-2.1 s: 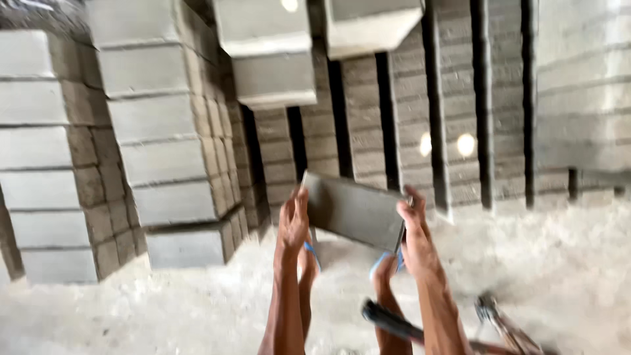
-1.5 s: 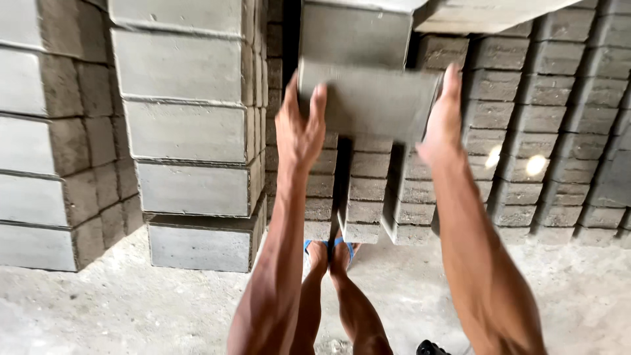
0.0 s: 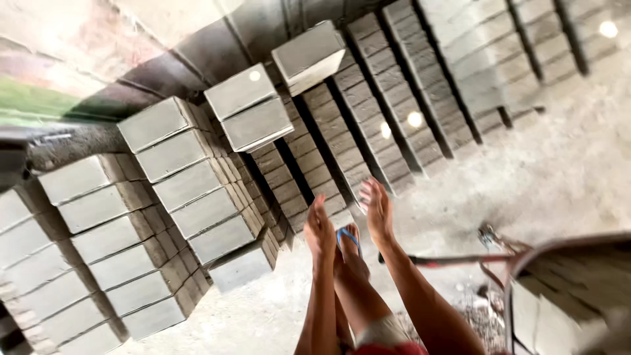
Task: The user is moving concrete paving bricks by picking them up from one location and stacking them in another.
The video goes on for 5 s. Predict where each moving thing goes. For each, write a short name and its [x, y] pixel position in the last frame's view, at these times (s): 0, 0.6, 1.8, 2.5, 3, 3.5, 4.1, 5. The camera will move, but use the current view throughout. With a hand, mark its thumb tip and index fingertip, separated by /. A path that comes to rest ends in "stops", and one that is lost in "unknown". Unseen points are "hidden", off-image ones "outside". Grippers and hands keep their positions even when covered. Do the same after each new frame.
gray concrete paving brick: hidden [511, 90] [511, 90] [511, 90] [511, 90] [511, 90] [508, 95] [530, 107]
left hand: [310, 204]/[319, 194] [449, 173]/[434, 159] outside outside/[623, 90] [592, 72]/[565, 84] [516, 87]/[494, 97] [506, 102]/[486, 102] [490, 97]/[472, 105]
right hand: [377, 182]/[370, 178] [521, 200]/[488, 178] outside outside outside [543, 74]/[539, 77] [521, 87]/[516, 93] [554, 108]/[553, 104]

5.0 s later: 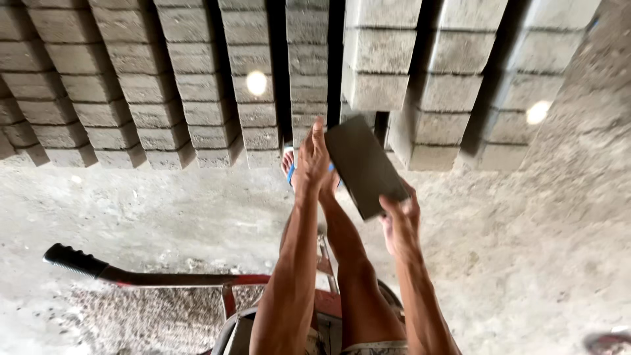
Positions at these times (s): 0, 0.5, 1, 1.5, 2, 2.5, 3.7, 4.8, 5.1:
gray concrete paving brick: [365, 166] [300, 173] [110, 171] outside outside outside outside [2, 20] [2, 20]
left hand: [314, 124]/[315, 113] [229, 147]/[245, 126] [51, 172]/[72, 145] outside outside outside outside outside [178, 25]/[206, 5]
right hand: [384, 186]/[403, 175] [377, 162]/[351, 149] [126, 143]/[132, 128] outside outside outside outside [39, 54]/[79, 43] [298, 66]/[312, 59]

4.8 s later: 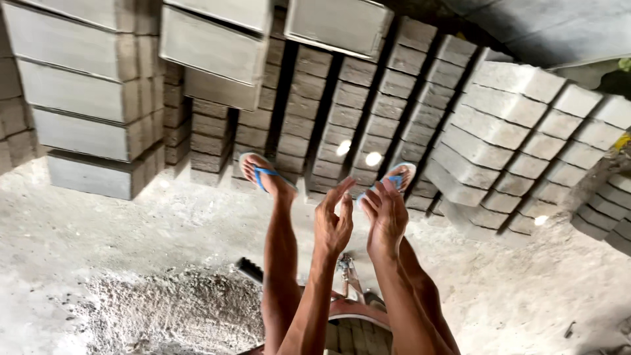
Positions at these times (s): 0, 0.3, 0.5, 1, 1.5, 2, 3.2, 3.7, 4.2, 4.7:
gray concrete paving brick: [456, 185] [456, 185] [456, 185] [456, 185] [438, 199] [464, 197] [492, 221] [361, 231] [298, 222] [254, 185]
left hand: [346, 191]/[355, 177] [471, 204]/[473, 190] [517, 201]/[502, 193] [468, 211]/[465, 204] [360, 173]/[353, 164] [447, 193]/[432, 188] [461, 203]/[438, 185] [304, 217]/[299, 190] [222, 205]/[233, 173] [161, 178]/[170, 143]
right hand: [383, 189]/[384, 177] [484, 210]/[481, 201] [495, 222]/[492, 215] [480, 234]/[468, 229] [446, 201]/[438, 199] [478, 202]/[477, 204] [541, 220]/[517, 200] [419, 216]/[402, 204] [372, 211]/[352, 188] [340, 170]/[317, 149]

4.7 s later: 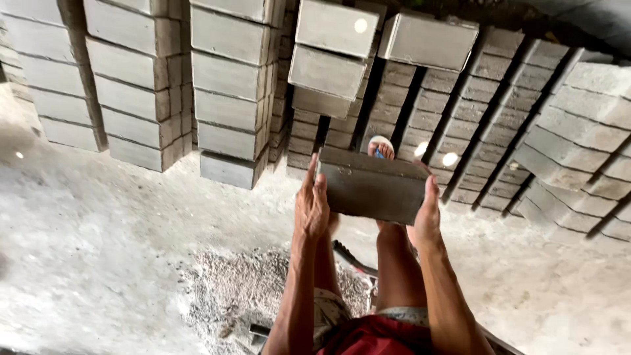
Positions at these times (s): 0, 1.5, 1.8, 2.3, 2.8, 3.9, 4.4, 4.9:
gray concrete paving brick: [373, 186] [321, 117] [320, 109] [321, 103] stops
left hand: [320, 179]/[317, 156] [292, 111]/[289, 99] [290, 95]/[289, 88] [279, 103]/[279, 100] [273, 181]/[310, 161] outside outside outside
right hand: [436, 178]/[414, 162] [363, 116]/[375, 120] [362, 105]/[365, 101] [366, 112]/[379, 113] [393, 218]/[384, 186] outside outside outside

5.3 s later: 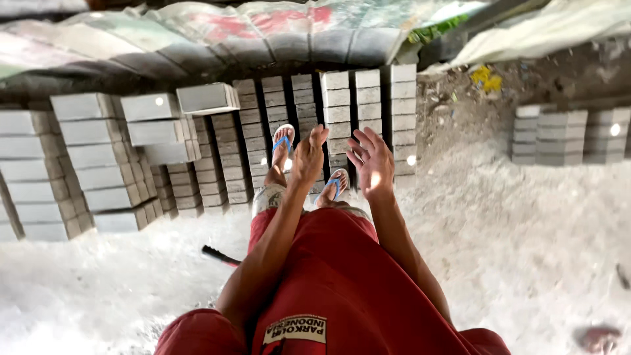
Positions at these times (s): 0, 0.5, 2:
left hand: [313, 128]/[323, 124] [328, 154]/[331, 151] [335, 171]/[331, 165]
right hand: [376, 135]/[366, 129] [371, 150]/[366, 148] [344, 156]/[345, 165]

